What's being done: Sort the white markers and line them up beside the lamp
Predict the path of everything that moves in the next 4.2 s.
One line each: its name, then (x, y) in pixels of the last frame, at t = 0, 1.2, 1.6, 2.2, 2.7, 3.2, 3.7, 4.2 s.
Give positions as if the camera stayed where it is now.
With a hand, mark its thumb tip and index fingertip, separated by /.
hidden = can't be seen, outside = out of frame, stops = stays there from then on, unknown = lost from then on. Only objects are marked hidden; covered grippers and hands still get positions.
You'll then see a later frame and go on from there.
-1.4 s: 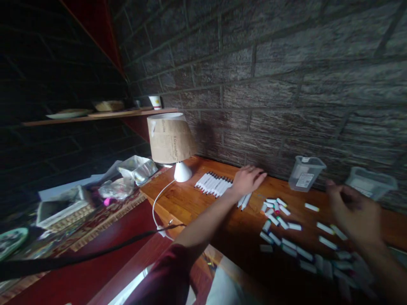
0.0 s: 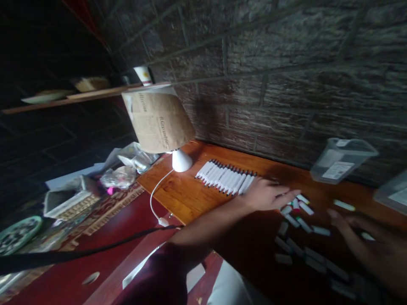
pile of white marker caps: (312, 241) (312, 241) (312, 241) (331, 243) (317, 223) (323, 221) (334, 231) (347, 234)
left hand: (298, 197)/(281, 200) (216, 174)/(213, 163) unknown
right hand: (344, 225)/(333, 223) (343, 213)/(348, 232) (391, 199)/(377, 196) (385, 234)/(389, 202) (326, 219)/(337, 202) (336, 200)/(324, 200) (362, 202)/(344, 199) (383, 198)/(354, 189)

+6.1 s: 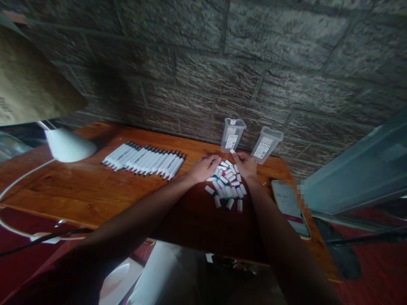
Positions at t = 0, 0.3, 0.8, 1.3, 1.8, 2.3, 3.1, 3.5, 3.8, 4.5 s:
white dual-tip marker: (177, 167) (177, 167) (177, 167) (177, 167) (180, 164) (204, 148) (213, 149) (210, 150) (211, 152) (202, 146)
white dual-tip marker: (173, 166) (173, 166) (173, 166) (173, 166) (172, 172) (195, 170) stops
white marker cap: (233, 152) (230, 154) (234, 153) (237, 152) (246, 145) stops
left hand: (220, 159)/(221, 159) (219, 158)/(221, 160) (220, 159)/(222, 160) (218, 156)/(217, 158) (178, 167)/(175, 168) (205, 143)/(203, 150) (209, 145)/(213, 143) (209, 143)/(211, 142) (213, 146)/(211, 146) (202, 139)/(200, 139)

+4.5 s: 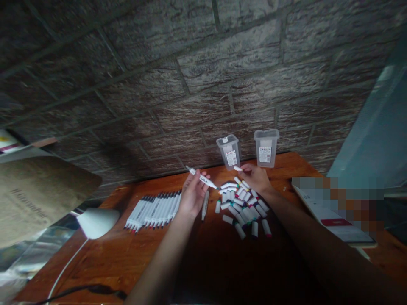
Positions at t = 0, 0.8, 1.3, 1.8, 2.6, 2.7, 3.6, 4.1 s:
white dual-tip marker: (203, 179) (197, 176) (198, 175) (201, 177) (209, 180) (208, 180) (211, 182) (205, 180)
white marker cap: (238, 169) (220, 178) (223, 174) (238, 161) (239, 165) stops
left hand: (201, 171)/(199, 172) (193, 172)/(193, 171) (194, 170)/(194, 171) (198, 170)/(197, 173) (206, 172)/(205, 175) (206, 172)/(205, 175) (210, 173)/(209, 177) (203, 171)/(203, 175)
right hand: (240, 172)/(240, 171) (226, 180)/(223, 178) (227, 179)/(225, 177) (241, 166)/(241, 165) (241, 169)/(240, 170) stops

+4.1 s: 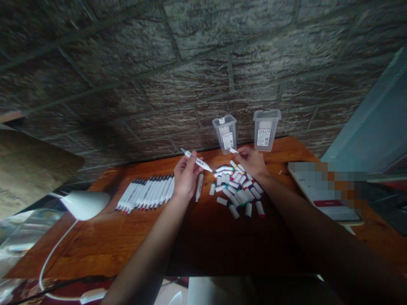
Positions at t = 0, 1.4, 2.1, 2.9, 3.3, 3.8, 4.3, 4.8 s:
white dual-tip marker: (198, 161) (201, 163) (208, 165) stops
white marker cap: (234, 151) (218, 164) stops
left hand: (197, 152)/(197, 157) (202, 154)/(201, 160) (211, 159)/(208, 162) stops
right hand: (236, 154)/(236, 153) (221, 168)/(221, 166) stops

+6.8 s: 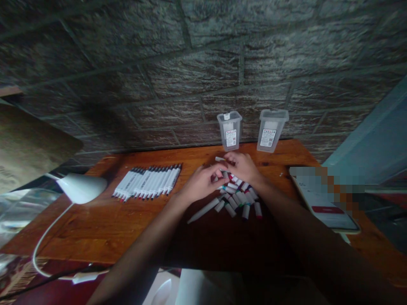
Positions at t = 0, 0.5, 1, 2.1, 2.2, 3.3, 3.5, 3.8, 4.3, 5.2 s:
white dual-tip marker: (204, 210) (203, 210) (199, 201) (208, 182) (209, 184) (213, 187) (214, 187) (212, 186) (208, 180) (207, 180)
white marker cap: (219, 158) (221, 156) (222, 157) (224, 153) (224, 153) (224, 153) (224, 155) (226, 153) stops
left hand: (228, 181)/(231, 175) (218, 200)/(209, 205) (208, 188)/(203, 189) (221, 171)/(225, 176) (222, 172)/(226, 177) (226, 175)/(229, 178) (227, 176)/(231, 178) (225, 174)/(228, 177) (221, 169)/(225, 173) (221, 167)/(223, 172)
right hand: (224, 163)/(222, 163) (224, 160)/(223, 161) (224, 158)/(224, 159) (228, 152)/(226, 149) (229, 152)/(227, 149) (228, 147)/(228, 155) (226, 149)/(226, 156) (228, 147)/(230, 154) (230, 145)/(232, 151) (228, 147)/(229, 154)

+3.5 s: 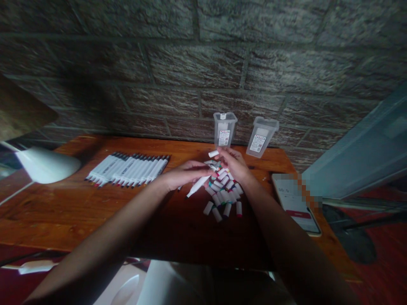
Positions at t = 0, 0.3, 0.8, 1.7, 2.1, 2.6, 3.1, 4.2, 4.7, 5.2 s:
white dual-tip marker: (199, 183) (198, 181) (195, 176) (194, 175) (194, 175) (195, 174) (195, 175) (199, 177) stops
left hand: (214, 174)/(217, 177) (213, 171)/(215, 175) (209, 166)/(212, 171) (210, 164)/(211, 169) (210, 164)/(211, 169) (210, 164)/(209, 170) (211, 165)/(208, 172) (215, 166)/(212, 171) stops

